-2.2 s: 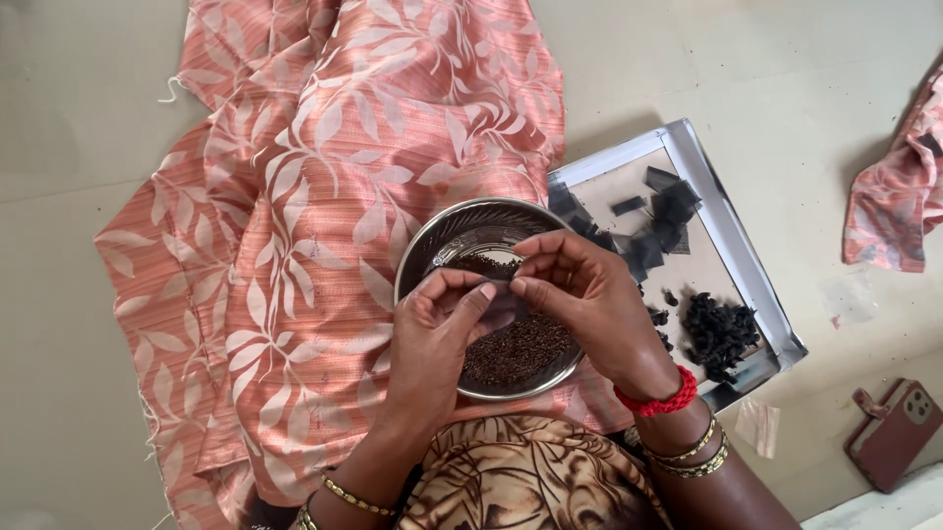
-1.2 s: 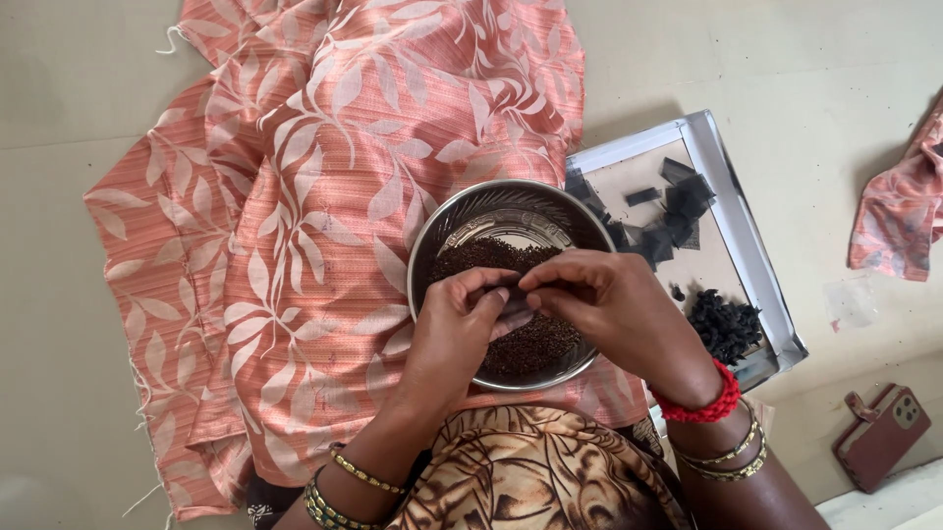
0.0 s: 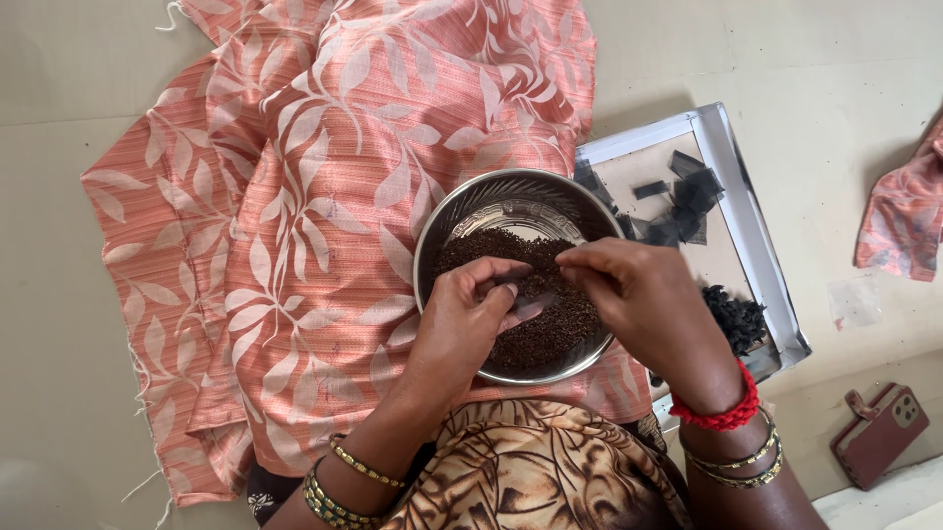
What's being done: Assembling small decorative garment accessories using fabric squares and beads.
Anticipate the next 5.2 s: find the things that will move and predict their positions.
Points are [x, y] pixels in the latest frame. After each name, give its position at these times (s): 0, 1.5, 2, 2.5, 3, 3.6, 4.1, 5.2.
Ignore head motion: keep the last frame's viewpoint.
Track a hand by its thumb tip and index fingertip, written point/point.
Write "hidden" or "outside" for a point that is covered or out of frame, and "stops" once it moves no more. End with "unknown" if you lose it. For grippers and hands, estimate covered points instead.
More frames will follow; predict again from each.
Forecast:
black mesh bead wrapper: [528, 291] [535, 288] [533, 295] [532, 292] [533, 291] [547, 285] [539, 289] [556, 306]
left hand: [514, 285]/[534, 271] [520, 283]/[530, 271] [512, 284]/[526, 281] [509, 286]/[523, 286] [517, 287]/[531, 282] [532, 297]/[540, 286] [536, 292]/[527, 277] [545, 306]/[552, 295]
right hand: [580, 269]/[564, 256] [557, 279]/[546, 271] [552, 281]/[539, 278] [557, 289]/[534, 281] [554, 289]/[541, 277] [556, 291]/[544, 280] [554, 311]/[540, 288] [569, 315]/[555, 310]

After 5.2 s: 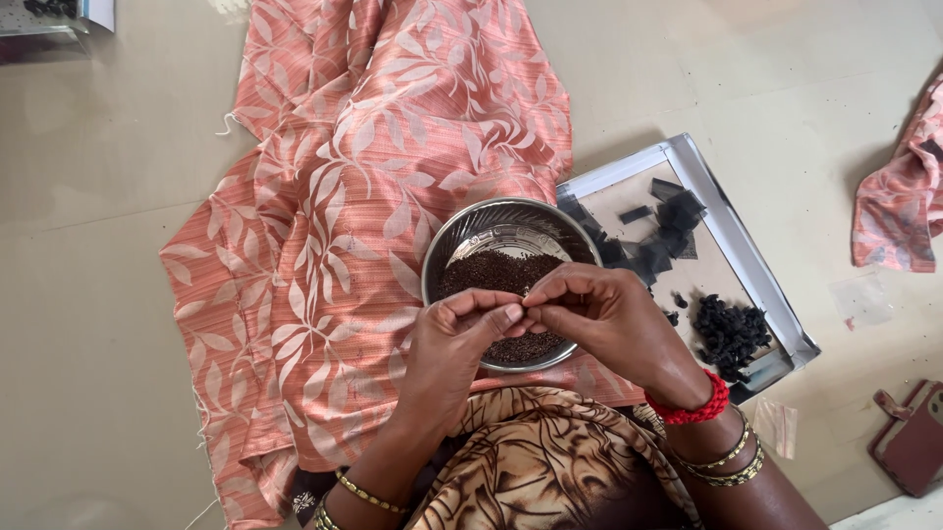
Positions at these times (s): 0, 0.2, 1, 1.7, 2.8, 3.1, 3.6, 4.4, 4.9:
steel bowl of brown beads: [513, 286] [513, 286] [513, 286] [513, 286] [513, 286] [496, 281] [485, 275] [524, 278] [784, 207]
black mesh bead wrapper: [525, 308] [524, 313] [524, 303] [530, 313] [509, 315] [640, 265] [645, 300] hidden hidden
left hand: [514, 308]/[522, 300] [514, 315]/[523, 305] [504, 303]/[510, 280] [514, 348]/[526, 316] [502, 343]/[504, 329] [433, 290]/[415, 257] [415, 292]/[395, 269] [454, 282]/[447, 252] [502, 291]/[507, 285]
right hand: [535, 314]/[524, 311] [539, 319]/[526, 313] [539, 306]/[543, 277] [540, 310]/[549, 284] [522, 318]/[532, 278] [647, 267]/[657, 240] [651, 303]/[653, 290] [596, 279]/[584, 267] [796, 250]/[800, 251]

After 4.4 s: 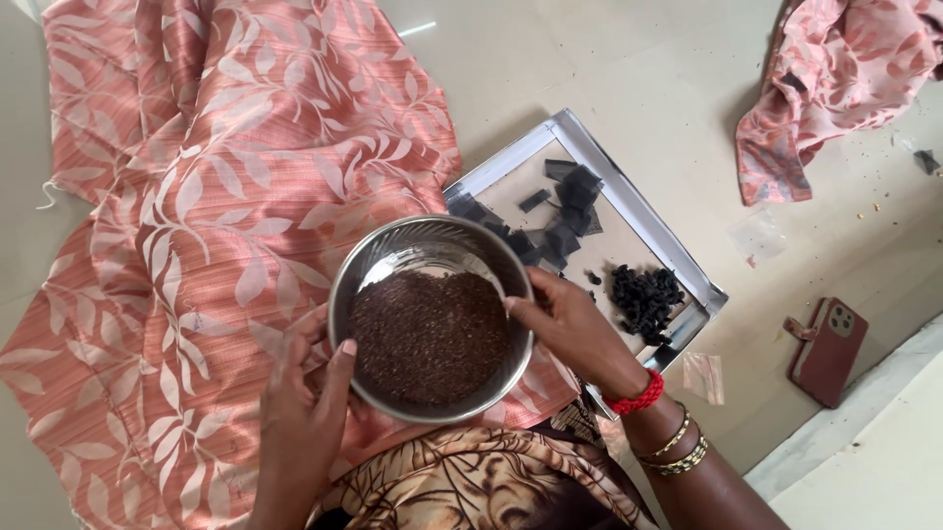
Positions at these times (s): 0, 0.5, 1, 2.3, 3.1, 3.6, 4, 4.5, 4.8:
steel bowl of brown beads: [432, 318] [690, 174] [697, 162] [708, 183] stops
shallow silver cardboard tray: [572, 262] [572, 262] [572, 262] [575, 231] [479, 229] [335, 340] [343, 325] [329, 336] [329, 336]
string of black fabric buds: [645, 299] [645, 299] [645, 299] [654, 280] [563, 307] [432, 406] [432, 407] [453, 397] [460, 401]
pile of black mesh squares: [542, 233] [542, 233] [542, 233] [544, 201] [430, 157] [282, 279] [280, 268] stops
left hand: [347, 347]/[337, 311] [417, 331]/[423, 320] [430, 312]/[437, 304] [522, 271]/[501, 254] [338, 221]/[338, 188] [177, 407]/[174, 367] [201, 406]/[163, 368] [437, 431]/[416, 387] [459, 462]/[436, 382]
right hand: [508, 304]/[498, 287] [709, 213]/[714, 213] [715, 197]/[715, 195] [700, 217]/[708, 225] [643, 241]/[659, 255] [482, 325]/[500, 323] [496, 358]/[510, 320] [519, 423]/[525, 415] [544, 414]/[544, 414]

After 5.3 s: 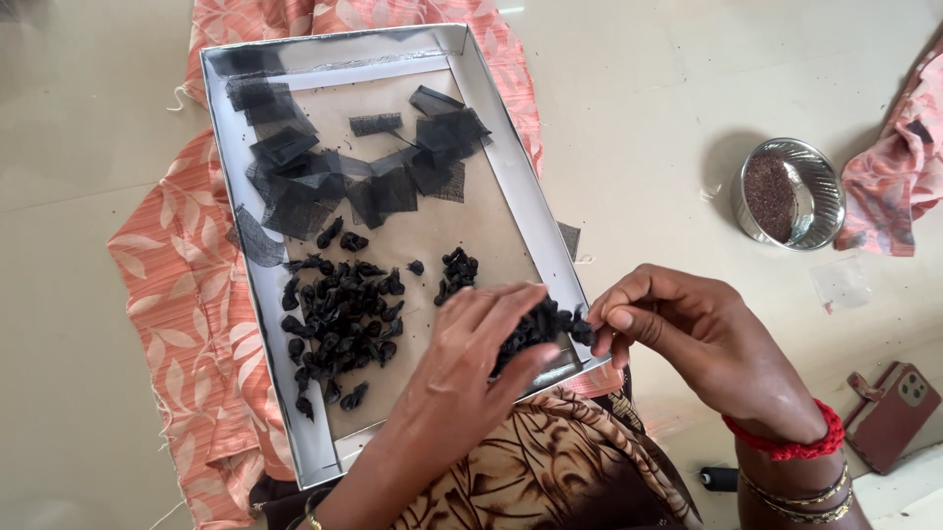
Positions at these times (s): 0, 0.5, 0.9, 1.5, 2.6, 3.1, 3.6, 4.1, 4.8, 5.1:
string of black fabric buds: [533, 324] [527, 328] [489, 308] [457, 323] [471, 317] [469, 326] [462, 316] [452, 307] [463, 306] [470, 303]
pile of black mesh squares: [361, 172] [361, 172] [361, 172] [361, 172] [366, 124] [350, 125] stops
single black mesh square: [259, 238] [259, 238] [259, 238] [259, 238] [259, 238] [257, 235] [250, 165] stops
small black fabric bud: [330, 233] [330, 233] [330, 233] [330, 233] [330, 233] [330, 233] [330, 233] [327, 196] [498, 325] [500, 315]
left hand: [552, 349]/[539, 291] [578, 345]/[578, 317] [548, 361]/[549, 349] [520, 389]/[527, 383] [533, 390]/[544, 383] [529, 388]/[541, 382] [520, 386]/[537, 374] [509, 366]/[521, 364] [476, 328]/[488, 327] [489, 337]/[501, 330]
right hand: [615, 317]/[597, 323] [607, 307]/[592, 314] [587, 349]/[580, 337] [396, 268]/[378, 238] [296, 200]/[240, 184] [230, 260]/[232, 229] [293, 176]/[284, 180] [318, 204]/[314, 196] [514, 370]/[487, 361] [510, 351]/[499, 327]

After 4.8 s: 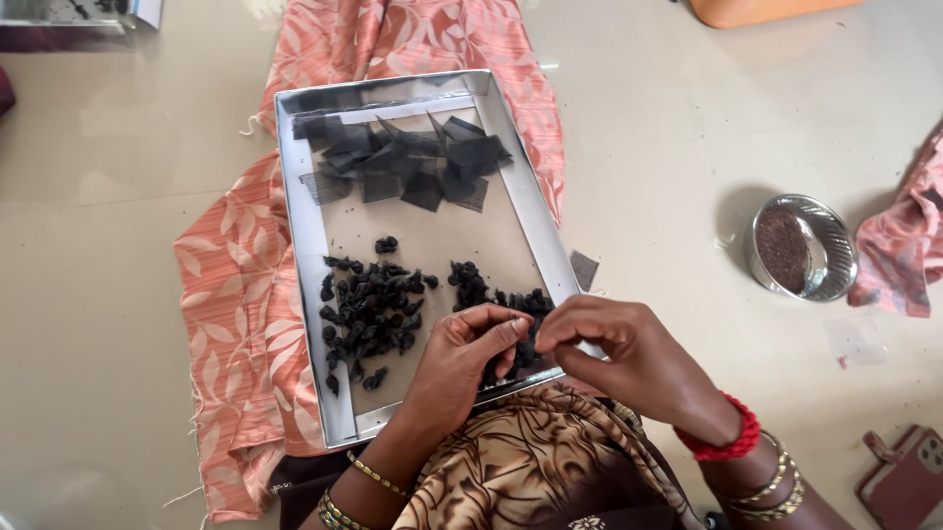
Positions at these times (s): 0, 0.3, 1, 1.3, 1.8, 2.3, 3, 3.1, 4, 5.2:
string of black fabric buds: [508, 306] [516, 304] [517, 311] [524, 314] [534, 312] [538, 309] stops
small black fabric bud: [535, 334] [538, 326] [513, 301] [510, 305] hidden hidden hidden hidden hidden hidden
left hand: [519, 325]/[530, 327] [530, 334]/[541, 331] [517, 317]/[523, 316] [513, 315]/[513, 314] [524, 327]/[525, 328] [530, 318]/[530, 317] [543, 330]/[540, 336] [540, 321]/[542, 321] [543, 331]/[545, 332] [540, 327]/[542, 322]
right hand: [553, 363]/[529, 353] [551, 344]/[541, 322] [540, 325]/[559, 259] [539, 335]/[528, 282] [562, 312]/[555, 326] [583, 321]/[567, 335] [583, 312]/[574, 328] [583, 332]/[572, 350] [570, 376]/[547, 386] [568, 376]/[541, 378]

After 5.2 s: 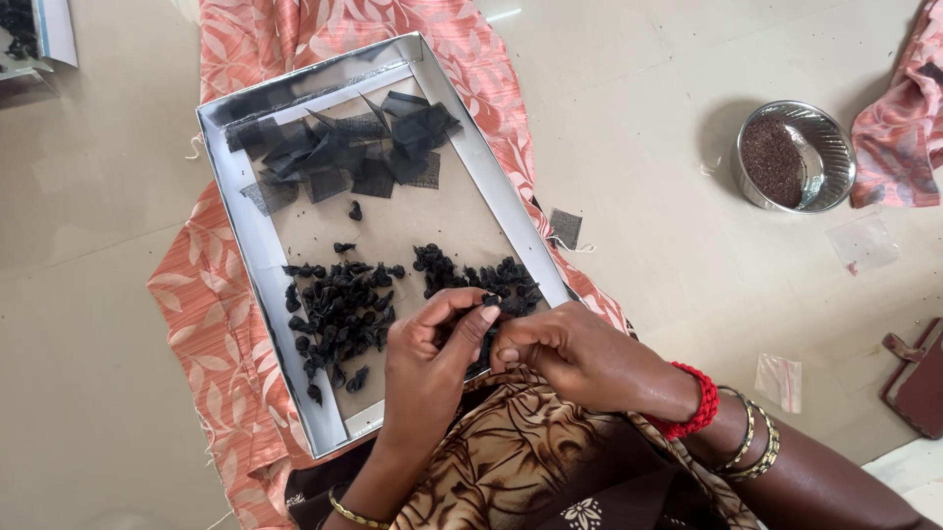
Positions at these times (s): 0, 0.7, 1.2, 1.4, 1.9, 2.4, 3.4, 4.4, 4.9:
string of black fabric buds: [498, 289] [496, 288] [494, 292] [491, 293] [475, 287] [478, 290] [472, 294] [468, 298] [465, 287]
left hand: [493, 312]/[496, 304] [497, 327]/[508, 326] [492, 321]/[494, 323] [483, 314]/[487, 311] [457, 304]/[469, 290] [476, 326]/[491, 309] [467, 326]/[491, 316] [459, 315]/[472, 293] [472, 319]/[488, 311]
right hand: [535, 354]/[506, 361] [530, 338]/[508, 343] [542, 323]/[538, 349] [567, 293]/[546, 283] [526, 336]/[461, 300] [523, 355]/[468, 353] [511, 349]/[472, 281] [507, 342]/[445, 338] [519, 341]/[473, 315]

